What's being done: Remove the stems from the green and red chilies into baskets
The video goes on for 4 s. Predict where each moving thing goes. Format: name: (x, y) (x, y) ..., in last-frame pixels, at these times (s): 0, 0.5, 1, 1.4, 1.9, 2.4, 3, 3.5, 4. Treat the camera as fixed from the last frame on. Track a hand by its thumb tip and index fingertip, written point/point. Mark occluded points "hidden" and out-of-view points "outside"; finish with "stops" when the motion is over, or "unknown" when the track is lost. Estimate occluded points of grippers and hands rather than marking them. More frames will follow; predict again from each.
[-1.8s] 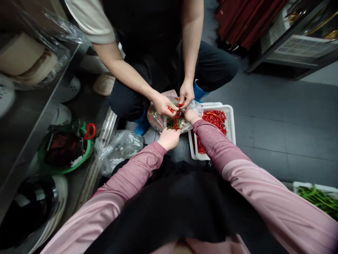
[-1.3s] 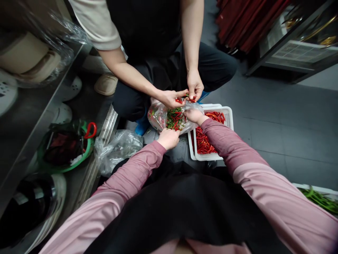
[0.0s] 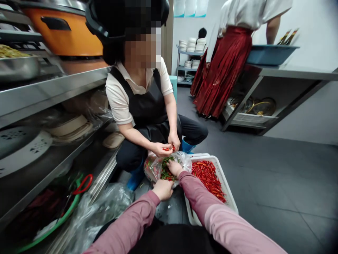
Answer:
handful of red chilies: hidden hidden (175, 163) (174, 166) (183, 177) (175, 183) (174, 170) (184, 172) (173, 171)
left hand: (173, 190)/(173, 186) (172, 181)/(172, 179) (178, 163)/(181, 164) (176, 164)/(175, 169) (179, 172)/(177, 177) (174, 182)/(174, 184) (178, 171)/(173, 174) (169, 160)/(170, 162) (176, 164)/(177, 166)

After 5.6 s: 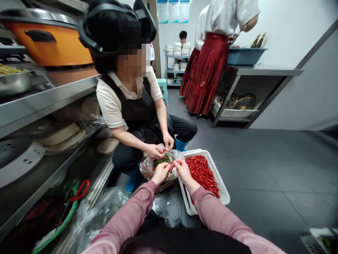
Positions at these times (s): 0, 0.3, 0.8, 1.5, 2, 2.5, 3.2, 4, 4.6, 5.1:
handful of red chilies: (175, 164) (176, 166) (176, 166) (182, 164) (186, 166) (186, 169) (178, 165) (182, 167) (182, 171) (183, 170)
left hand: (172, 166)/(171, 170) (172, 168)/(174, 170) (172, 167)/(171, 173) (165, 165)/(167, 167) (161, 183)/(162, 182) (164, 163)/(164, 164) (177, 164)/(174, 170) (160, 163)/(158, 162) (163, 183)/(165, 180) (163, 177)/(161, 173)
right hand: (173, 161)/(175, 164) (172, 163)/(174, 165) (172, 160)/(175, 163) (179, 159)/(183, 162) (185, 160)/(186, 160) (181, 161)/(181, 163) (175, 161)/(178, 165) (179, 160)/(181, 163) (179, 164)/(180, 165) (180, 166)/(182, 167)

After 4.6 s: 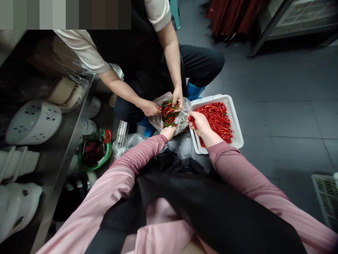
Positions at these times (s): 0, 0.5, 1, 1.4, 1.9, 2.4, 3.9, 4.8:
handful of red chilies: (192, 121) (193, 121) (193, 122) (193, 122) (193, 122) (192, 121) (178, 116) (174, 118)
left hand: (174, 132)/(176, 129) (174, 126)/(173, 123) (173, 125)/(174, 122) (177, 128)/(175, 125) (174, 124)/(171, 123) (168, 118)/(165, 115) (170, 112)/(167, 113) (174, 111)/(173, 117)
right hand: (188, 114)/(190, 116) (189, 116)/(191, 118) (189, 117)/(191, 118) (189, 118)/(191, 119) (189, 118)/(192, 120) (190, 119)/(192, 119) (174, 118)/(173, 117) (171, 121)/(176, 125)

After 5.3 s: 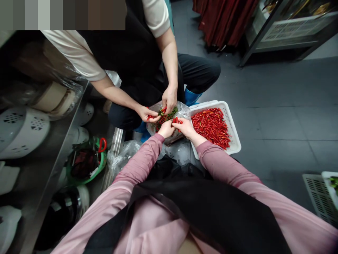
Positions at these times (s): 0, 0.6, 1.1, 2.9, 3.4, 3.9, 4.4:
left hand: (177, 127)/(177, 125) (174, 120)/(172, 123) (172, 123)/(170, 117) (177, 139)/(179, 142) (176, 141)/(177, 141) (174, 129)/(175, 132) (169, 133)/(170, 134)

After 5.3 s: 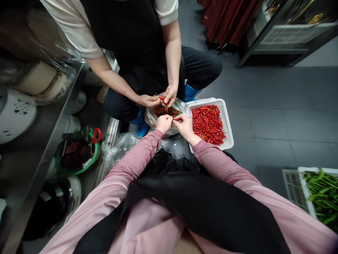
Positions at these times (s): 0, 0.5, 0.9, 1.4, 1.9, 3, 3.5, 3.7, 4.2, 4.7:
small bunch of red chilies: (176, 119) (177, 126) (177, 126) (178, 125) (175, 116) (177, 129) (177, 125) (176, 123) (175, 117) (172, 115)
left hand: (170, 116)/(171, 122) (169, 133)/(171, 131) (170, 126)/(168, 124) (170, 121)/(168, 121) (174, 120)/(172, 123) (170, 132)/(170, 132) (174, 129)/(171, 126) (168, 122)/(165, 117) (171, 120)/(169, 122) (173, 115)/(172, 120)
right hand: (174, 120)/(176, 119) (175, 130)/(174, 129) unknown

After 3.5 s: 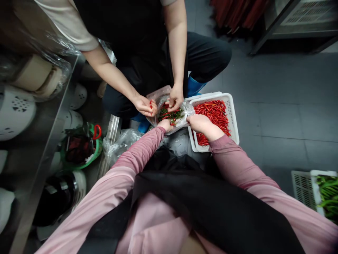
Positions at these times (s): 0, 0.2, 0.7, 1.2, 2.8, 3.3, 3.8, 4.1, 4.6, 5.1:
small bunch of red chilies: (178, 122) (177, 120) (176, 114) (173, 112) (174, 110) (178, 110) (175, 129) (175, 128) (178, 120) hidden
left hand: (175, 126)/(173, 123) (169, 119)/(166, 114) (172, 117)/(170, 119) (174, 112)/(173, 117) (173, 114)/(173, 116) (162, 127)/(163, 126) (157, 124)/(157, 118) (159, 124)/(159, 116) unknown
right hand: (190, 123)/(188, 123) (194, 121)/(191, 122) (179, 113)/(175, 114) (175, 112)/(176, 115) (172, 110)/(179, 114) (178, 109)/(176, 111) (177, 132)/(174, 131) (178, 131)/(176, 129) (177, 121)/(176, 121) unknown

